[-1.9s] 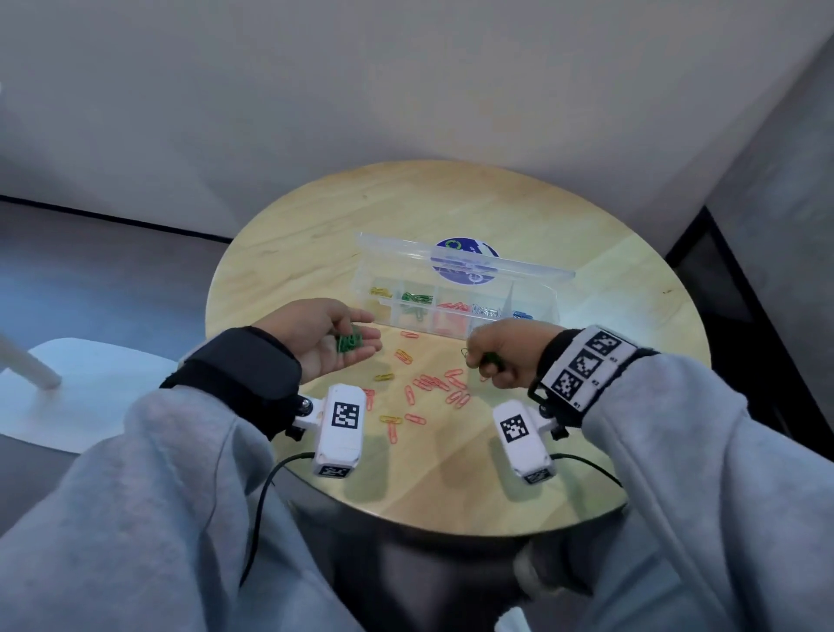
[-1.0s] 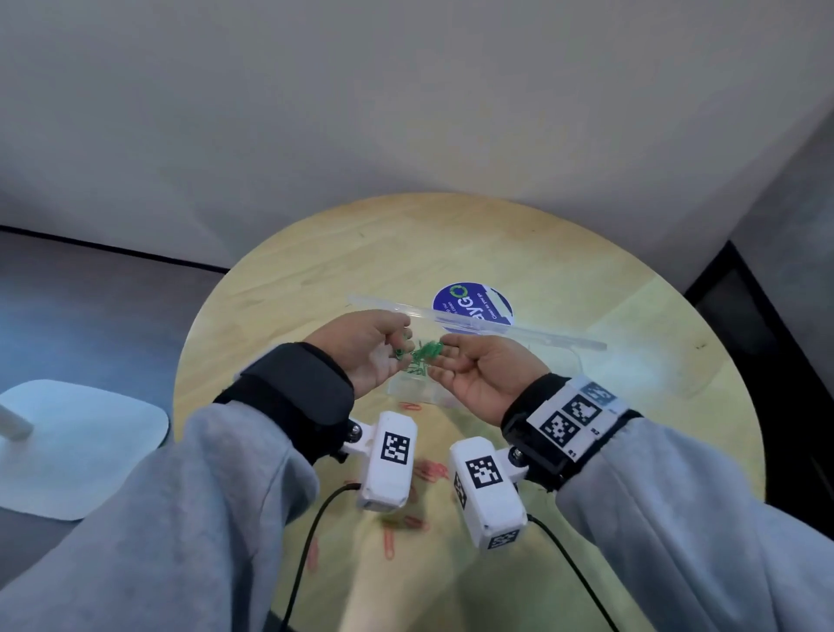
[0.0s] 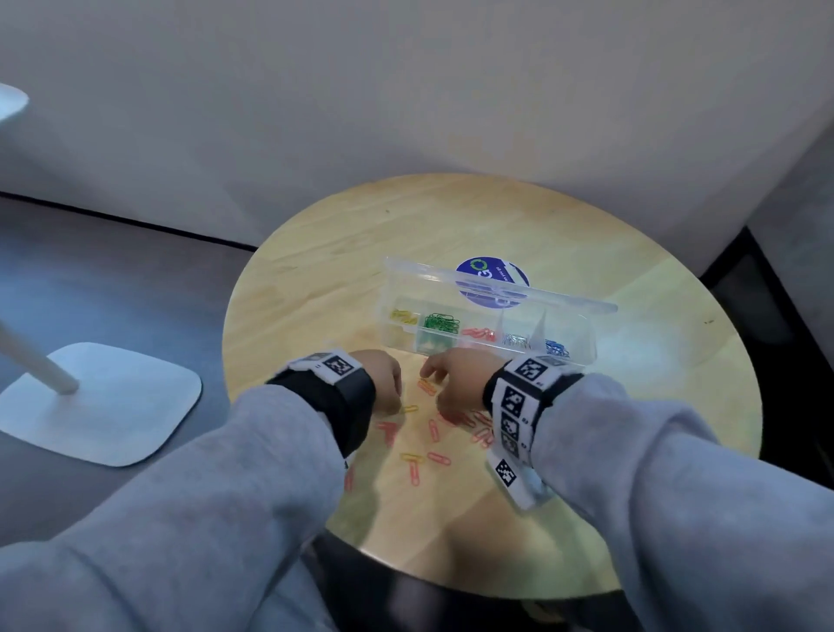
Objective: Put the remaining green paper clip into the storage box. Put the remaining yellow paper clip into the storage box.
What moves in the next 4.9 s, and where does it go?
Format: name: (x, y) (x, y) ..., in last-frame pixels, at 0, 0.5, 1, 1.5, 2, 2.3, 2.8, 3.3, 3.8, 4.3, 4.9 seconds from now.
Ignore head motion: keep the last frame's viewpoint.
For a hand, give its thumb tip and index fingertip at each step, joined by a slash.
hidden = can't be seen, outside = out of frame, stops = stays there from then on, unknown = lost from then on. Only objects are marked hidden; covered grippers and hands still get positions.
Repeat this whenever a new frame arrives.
yellow paper clip: (412, 457) (412, 457) (412, 457) (412, 458) (400, 315) hidden hidden hidden hidden hidden hidden
bunch of pink paper clips: (477, 427) (477, 427) (477, 427) (477, 427) (477, 427) (477, 427) (477, 427) (438, 433) (434, 456) (453, 453) (445, 452)
left hand: (392, 401)/(399, 400) (401, 408)/(407, 410) (396, 414)/(407, 424) (401, 456)/(399, 451) (398, 317)/(388, 319) (398, 301)/(405, 292) (379, 404)/(387, 398) (355, 481)/(378, 420) (358, 484)/(393, 436) (398, 449)/(398, 429) (402, 446)/(413, 444)
right hand: (446, 401)/(422, 374) (452, 400)/(436, 386) (455, 399)/(443, 398) (501, 409)/(485, 411) (440, 319)/(432, 318) (431, 314)/(412, 291) (462, 393)/(449, 386) (437, 466)/(431, 416) (436, 463)/(420, 446) (458, 446)/(451, 435) (453, 446)/(446, 442)

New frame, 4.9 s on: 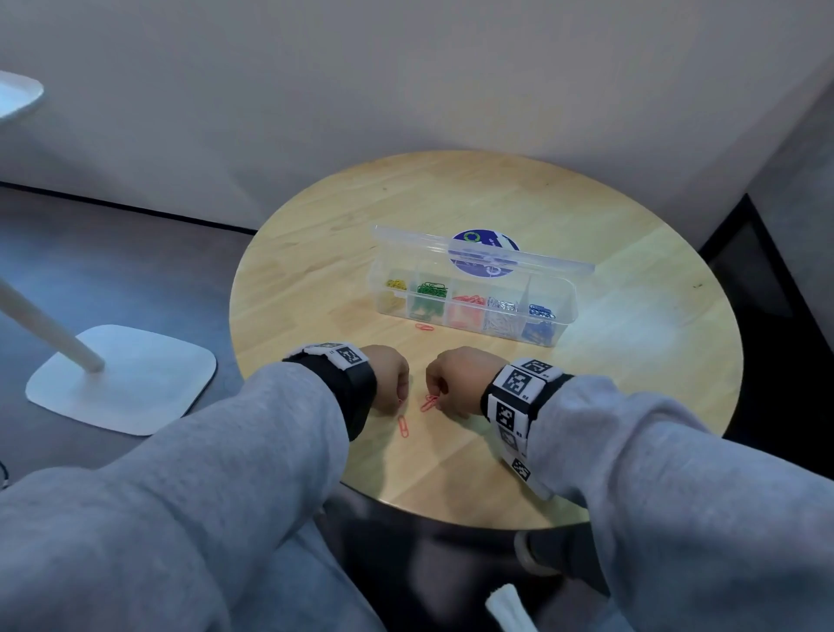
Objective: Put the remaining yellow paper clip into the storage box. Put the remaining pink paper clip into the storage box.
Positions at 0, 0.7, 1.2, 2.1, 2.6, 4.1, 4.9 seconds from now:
bunch of pink paper clips: (430, 403) (474, 352) hidden hidden hidden hidden hidden
small bunch of pink paper clips: (391, 386) (396, 371) (386, 369) hidden hidden (427, 356) (433, 353)
left hand: (393, 400)/(404, 399) (410, 362)/(415, 358) (421, 356)/(417, 360) (423, 420)/(419, 388) (424, 408)/(422, 401) (445, 334)/(460, 352) (450, 404)/(451, 398)
right hand: (440, 399)/(434, 397) (478, 360)/(470, 355) (498, 376)/(505, 375) (492, 398)/(505, 378) (510, 401)/(507, 402) (493, 365)/(514, 367) (485, 390)/(480, 386)

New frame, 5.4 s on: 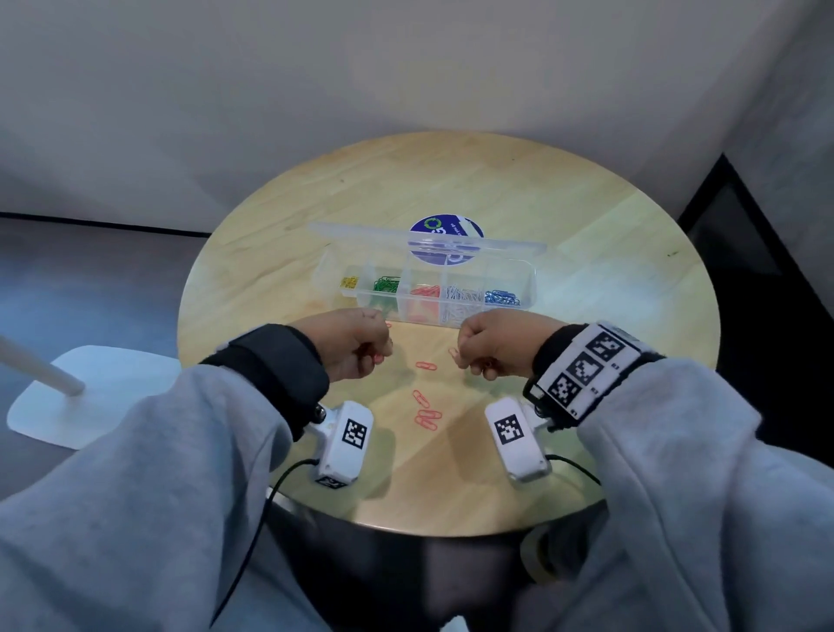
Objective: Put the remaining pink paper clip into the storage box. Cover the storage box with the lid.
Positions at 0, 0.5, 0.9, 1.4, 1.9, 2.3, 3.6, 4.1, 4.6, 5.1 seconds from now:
clear storage box with hinged lid: (426, 279) (426, 279) (426, 279) (426, 279) (426, 279) (426, 279) (426, 279) (426, 279) (426, 279) (409, 278)
bunch of pink paper clips: hidden (483, 403) hidden hidden hidden (467, 355) hidden (470, 289) (433, 281) (416, 291)
small bunch of pink paper clips: (380, 352) hidden hidden hidden hidden hidden hidden (420, 281) hidden hidden
left hand: (386, 351)/(370, 334) (410, 390)/(416, 381) (410, 408)/(404, 400) (352, 330)/(349, 319) (370, 331)/(374, 330) (364, 332)/(384, 315) (394, 286)/(391, 284) (418, 264)/(424, 247) (352, 290)/(365, 284) (326, 215)/(341, 183)
right hand: (457, 362)/(462, 355) (443, 397)/(454, 395) (429, 422)/(441, 409) (428, 418)/(431, 414) (441, 386)/(445, 389) (452, 347)/(436, 345) (443, 367)/(450, 365) (446, 286)/(453, 276) (421, 274)/(424, 266) (434, 262)/(422, 257)

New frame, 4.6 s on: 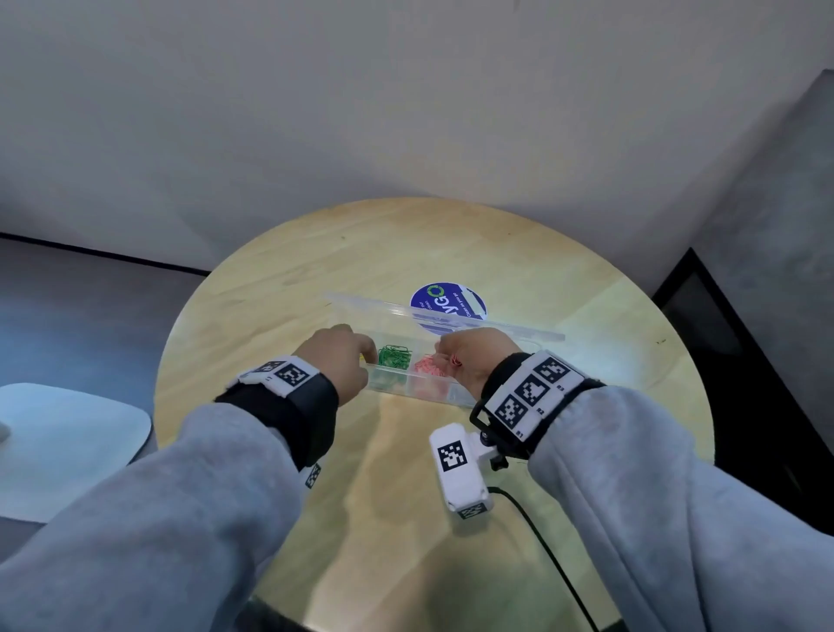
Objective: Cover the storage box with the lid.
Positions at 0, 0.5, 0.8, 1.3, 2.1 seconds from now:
clear storage box with hinged lid: (437, 353) (430, 361) (440, 367) (438, 411) (436, 408)
bunch of pink paper clips: (450, 362) (431, 371) stops
left hand: (362, 364)/(375, 357) (350, 291)/(367, 260) (331, 319)/(369, 308) (335, 414)/(356, 381) (351, 412)/(348, 391)
right hand: (435, 352)/(440, 346) (457, 348)/(447, 344) (525, 358)/(510, 315) (538, 439)/(513, 404) (518, 441)/(513, 434)

